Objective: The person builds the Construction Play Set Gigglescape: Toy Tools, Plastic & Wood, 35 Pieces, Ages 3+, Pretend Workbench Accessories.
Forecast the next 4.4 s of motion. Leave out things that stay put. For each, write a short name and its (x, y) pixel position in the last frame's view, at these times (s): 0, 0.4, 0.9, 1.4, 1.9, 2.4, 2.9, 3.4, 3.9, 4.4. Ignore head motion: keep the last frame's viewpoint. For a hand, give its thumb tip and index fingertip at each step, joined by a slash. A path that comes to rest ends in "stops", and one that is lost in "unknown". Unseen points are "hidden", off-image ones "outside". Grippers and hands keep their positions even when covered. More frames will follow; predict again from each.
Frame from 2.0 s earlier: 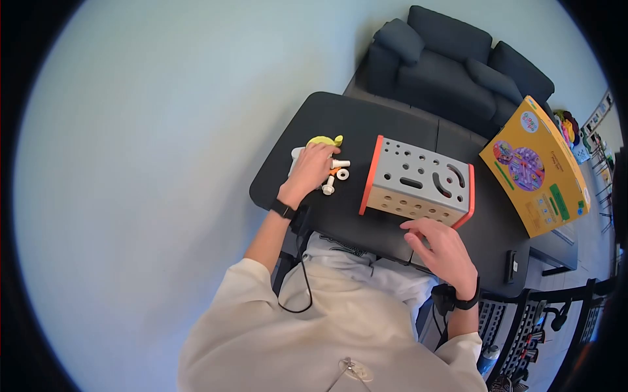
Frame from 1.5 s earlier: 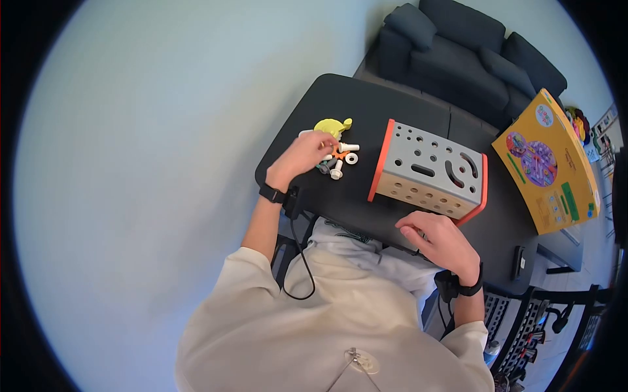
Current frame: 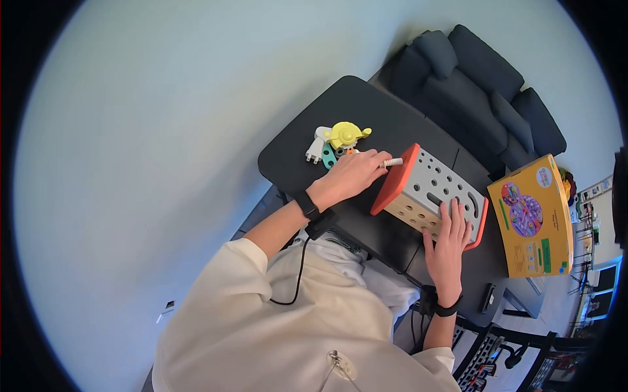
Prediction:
wooden toy toolbox with red ends: (432, 195) (430, 198) (432, 201) (436, 206) (436, 206) (436, 206) (439, 207) (441, 214) stops
white toy bolt: (392, 162) (395, 164) (399, 166) (399, 166) (399, 166) (399, 166) (400, 165) (396, 171) (392, 176) (388, 182)
white toy nut: hidden hidden hidden (367, 168) (435, 200) (427, 251) (420, 246) (432, 247) (444, 230) (426, 218)
left hand: (383, 168)/(387, 156) (386, 166)/(393, 157) (381, 169)/(390, 145) (359, 173)/(361, 166) (416, 207)/(420, 200) (408, 230)/(436, 196) (396, 216)/(397, 154) (411, 192)/(406, 160) (410, 171)/(406, 164) (406, 163)/(404, 169)
right hand: (428, 229)/(444, 203) (430, 232)/(443, 209) (433, 234)/(447, 213) (411, 257)/(409, 251) (426, 247)/(422, 229) (432, 251)/(424, 240) (420, 246)/(412, 239) (432, 247)/(428, 235) (442, 232)/(440, 220) (419, 223)/(426, 213)

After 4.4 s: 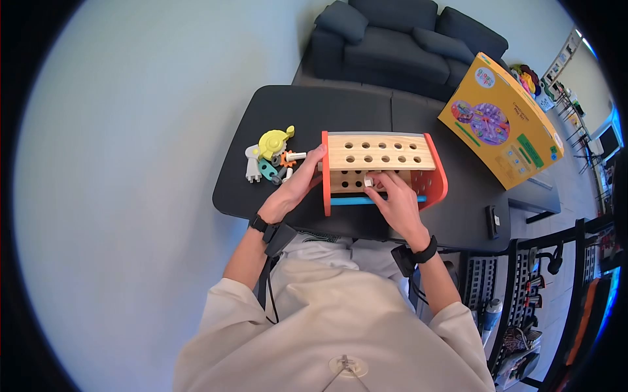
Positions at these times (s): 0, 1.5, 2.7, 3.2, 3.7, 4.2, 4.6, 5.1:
white toy nut: (369, 180) (337, 166) hidden hidden hidden hidden hidden hidden
left hand: (322, 142)/(331, 146) (317, 163)/(321, 160) (323, 162)/(325, 165) (324, 167)/(325, 166) (321, 161)/(320, 178) (323, 165)/(326, 164) (322, 160)/(320, 180) (325, 169)/(325, 169)
right hand: (368, 188)/(371, 176) (336, 168)/(340, 158) (348, 172)/(345, 165) (345, 173)/(344, 166) (345, 171)/(350, 171) stops

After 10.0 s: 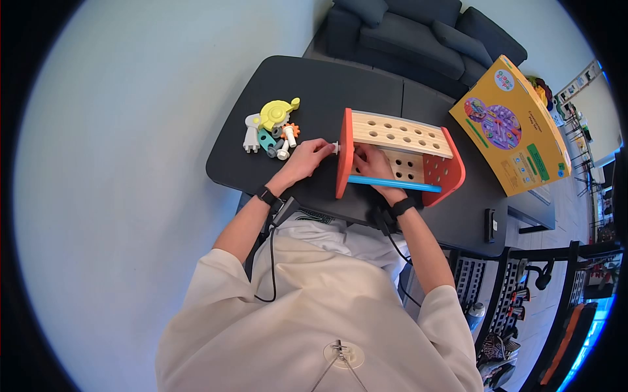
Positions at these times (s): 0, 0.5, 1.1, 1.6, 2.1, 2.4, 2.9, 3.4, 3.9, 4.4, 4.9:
white toy bolt: (337, 147) (337, 147) (337, 148) (335, 148) (335, 148) (336, 148) (337, 147) (337, 148) (336, 148) (335, 111) (335, 111)
left hand: (331, 149)/(330, 149) (332, 145)/(331, 145) (335, 142)/(332, 152) (334, 147)/(331, 147) (333, 146)/(332, 144) (334, 146)/(333, 148) (335, 148)/(334, 145) (335, 150)/(335, 142) (335, 151)/(335, 142) (329, 140)/(329, 137) (353, 133)/(354, 123)
right hand: (349, 151)/(350, 144) (348, 152)/(349, 143) (349, 152)/(350, 145) (349, 150)/(349, 145) (350, 150)/(352, 146) (349, 150)/(349, 144) (349, 151)/(349, 142) (350, 150)/(349, 142) (350, 148)/(349, 141) (400, 205)/(393, 203) (465, 152)/(444, 149)

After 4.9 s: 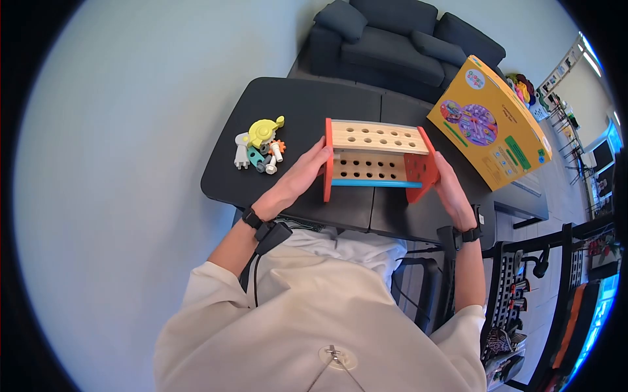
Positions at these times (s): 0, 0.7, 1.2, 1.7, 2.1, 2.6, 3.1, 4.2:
wooden toy toolbox with red ends: (378, 159) (369, 148) (369, 150) (369, 150) (369, 150) (369, 150) (368, 149) (379, 136)
gray toy bolt: (264, 165) (264, 165) (267, 161) (289, 165) (374, 197) (385, 182) (386, 176) (417, 161)
left hand: (330, 142)/(333, 134) (318, 184)/(312, 151) (258, 168)/(260, 160) (288, 174)/(283, 167) (369, 209)/(365, 200) (343, 187)/(350, 174) (319, 192)/(299, 155) (374, 134)/(378, 108)
right hand: (438, 150)/(420, 150) (405, 188)/(411, 163) (428, 193)/(434, 171) (392, 208)/(390, 200) (376, 213)/(378, 198) (388, 194)/(391, 181) (393, 180)/(398, 165) (393, 168)/(426, 143)

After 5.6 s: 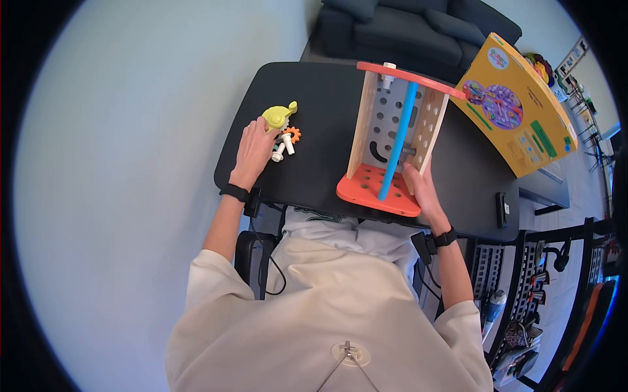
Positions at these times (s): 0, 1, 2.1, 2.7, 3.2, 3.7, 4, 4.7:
wooden toy toolbox with red ends: (397, 137) (393, 136) (390, 138) (389, 140) (389, 141) (389, 142) (389, 142) (384, 142)
gray toy bolt: (409, 151) (406, 150) (406, 153) (424, 161) stops
gray toy nut: hidden (364, 149) (405, 153) (410, 157) hidden hidden hidden hidden
left hand: (273, 140)/(278, 129) (356, 155)/(359, 141) (395, 155)/(392, 142) (400, 157)/(400, 145) stops
right hand: (408, 160)/(416, 143) (406, 163)/(416, 139) (403, 171)/(412, 146) (401, 173)/(423, 148) (400, 174)/(428, 149) (401, 175)/(429, 148) (401, 175)/(429, 148) (435, 167)/(432, 152)

